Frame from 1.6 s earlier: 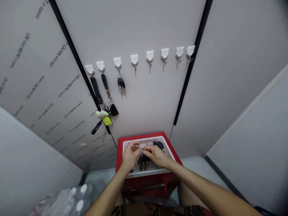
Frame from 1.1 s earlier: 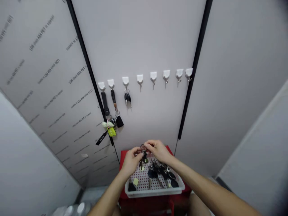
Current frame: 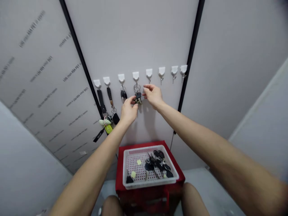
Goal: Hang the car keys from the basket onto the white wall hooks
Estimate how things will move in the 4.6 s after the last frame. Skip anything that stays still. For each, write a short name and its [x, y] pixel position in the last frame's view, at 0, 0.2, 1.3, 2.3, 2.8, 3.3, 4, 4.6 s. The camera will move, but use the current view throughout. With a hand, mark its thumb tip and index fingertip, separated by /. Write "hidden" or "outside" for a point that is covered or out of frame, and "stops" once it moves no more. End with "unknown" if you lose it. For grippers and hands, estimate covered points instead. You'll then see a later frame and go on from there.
black keys on silver clip: [149, 166] [149, 166] [145, 164] [141, 156] [145, 109] [150, 96] stops
fanned bunch of black-headed keys: hidden hidden hidden [156, 169] [156, 169] [156, 169] [156, 169] [151, 165]
left hand: [136, 106]/[136, 97] [140, 133]/[141, 125] [142, 162]/[141, 159] [139, 149]/[139, 143] [146, 102]/[149, 105] [151, 95]/[151, 90] [151, 170]/[156, 164] [149, 170]/[153, 162]
right hand: [144, 89]/[143, 88] [149, 121]/[147, 122] [155, 164]/[148, 158] [146, 145]/[145, 144] [145, 97]/[148, 93] [151, 83]/[151, 83] [162, 162]/[158, 159] [153, 163]/[152, 166]

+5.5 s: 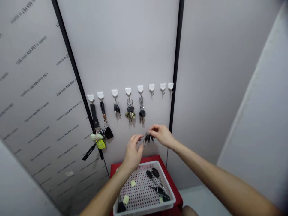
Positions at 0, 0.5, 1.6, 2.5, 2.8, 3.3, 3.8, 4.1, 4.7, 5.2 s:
fanned bunch of black-headed keys: [148, 137] [152, 97] [153, 101] stops
pair of black car keys: [153, 173] [153, 173] [153, 180] [165, 135] [166, 105] [162, 101] stops
black keys on large metal ring: [162, 193] [162, 193] [162, 193] [162, 193] [162, 193] [162, 193] [162, 193] [157, 190] [162, 145] [173, 98]
left hand: [142, 146]/[145, 137] [153, 108]/[153, 99] [147, 180]/[152, 180] [161, 131]/[163, 132] [170, 113]/[167, 109] [166, 118]/[164, 112] [154, 191]/[155, 182] [153, 196]/[157, 192] [160, 152]/[163, 145] [177, 111]/[177, 102]
right hand: [149, 132]/[149, 133] [155, 93]/[153, 94] [155, 178]/[153, 176] [162, 126]/[165, 128] [168, 100]/[171, 101] [166, 95]/[167, 96] unknown

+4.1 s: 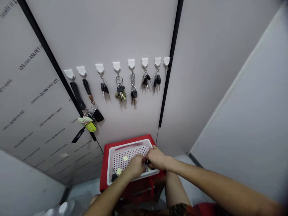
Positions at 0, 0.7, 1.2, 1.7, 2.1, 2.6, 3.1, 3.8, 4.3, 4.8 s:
key bunch with black strap and neon yellow tag: [86, 119] [86, 119] [86, 119] [86, 119] [86, 119] [86, 119] [81, 113] [74, 95] [67, 99] [65, 96]
black key fob with braided strap: [94, 107] [94, 107] [94, 107] [94, 107] [94, 107] [94, 107] [94, 107] [76, 80] [66, 83] [57, 79]
ring of brass and black keys: [121, 92] [121, 92] [121, 92] [121, 92] [121, 92] [121, 92] [117, 91] [109, 84] [102, 113] [130, 158]
black keys on large metal ring: [147, 163] [153, 124] [168, 75] [165, 79] stops
left hand: [143, 168]/[147, 164] [151, 131]/[154, 125] [172, 88]/[173, 78] [154, 119]/[153, 111] [121, 121]/[108, 105] [103, 101]/[80, 77] [91, 104]/[69, 94] [57, 58]/[63, 63] [55, 68]/[54, 71] [45, 66]/[42, 66]
right hand: [151, 166]/[149, 162] [156, 116]/[156, 118] [172, 66]/[171, 69] unknown

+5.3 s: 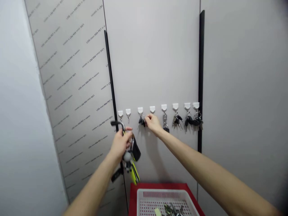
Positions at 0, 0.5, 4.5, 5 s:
key bunch with black strap and neon yellow tag: [129, 159] [145, 208] hidden hidden
black key fob with braided strap: [135, 148] [163, 207] hidden hidden
pair of black car keys: [189, 121] [189, 121] [176, 173] hidden
black keys on large metal ring: [198, 121] [198, 121] [198, 121] [208, 111]
left hand: [132, 132]/[131, 129] [161, 205]/[163, 198] unknown
right hand: [145, 118]/[144, 120] [140, 126]/[140, 125] [179, 166]/[177, 166] [203, 110]/[202, 112]

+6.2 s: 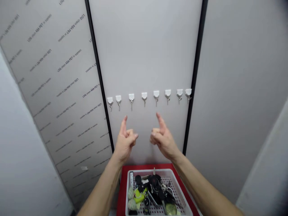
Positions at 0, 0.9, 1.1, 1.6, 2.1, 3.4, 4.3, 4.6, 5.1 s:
key bunch with black strap and neon yellow tag: [138, 194] [138, 194] [138, 194] [138, 194] [138, 194] [137, 178] [110, 138] [112, 137] [112, 135]
left hand: [139, 135]/[126, 118] [127, 113]/[135, 132] [129, 115]/[135, 133] [129, 115]/[134, 135] [134, 141]/[134, 154] [141, 167]/[141, 164] [109, 119]/[112, 121] [111, 119]/[114, 123] [110, 116]/[113, 119]
right hand: [151, 134]/[156, 116] [156, 107]/[154, 126] [154, 109]/[153, 127] [155, 110]/[154, 129] [141, 136]/[142, 150] [147, 164]/[144, 162] [108, 107]/[110, 106] [109, 108]/[109, 107] [106, 106]/[105, 103]

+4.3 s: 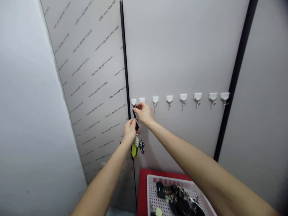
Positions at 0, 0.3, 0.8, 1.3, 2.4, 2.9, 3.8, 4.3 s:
left hand: [135, 120]/[138, 122] [136, 121]/[138, 125] [135, 118]/[138, 121] [137, 121]/[139, 125] [138, 128]/[134, 123] [143, 155]/[142, 147] [158, 194]/[161, 188] [159, 171]/[159, 171]
right hand: [134, 109]/[136, 108] [135, 110]/[134, 109] [132, 107]/[131, 105] [135, 111]/[134, 106] [133, 108]/[132, 110] [162, 172]/[159, 170] [174, 197]/[166, 185] [162, 180]/[158, 175]

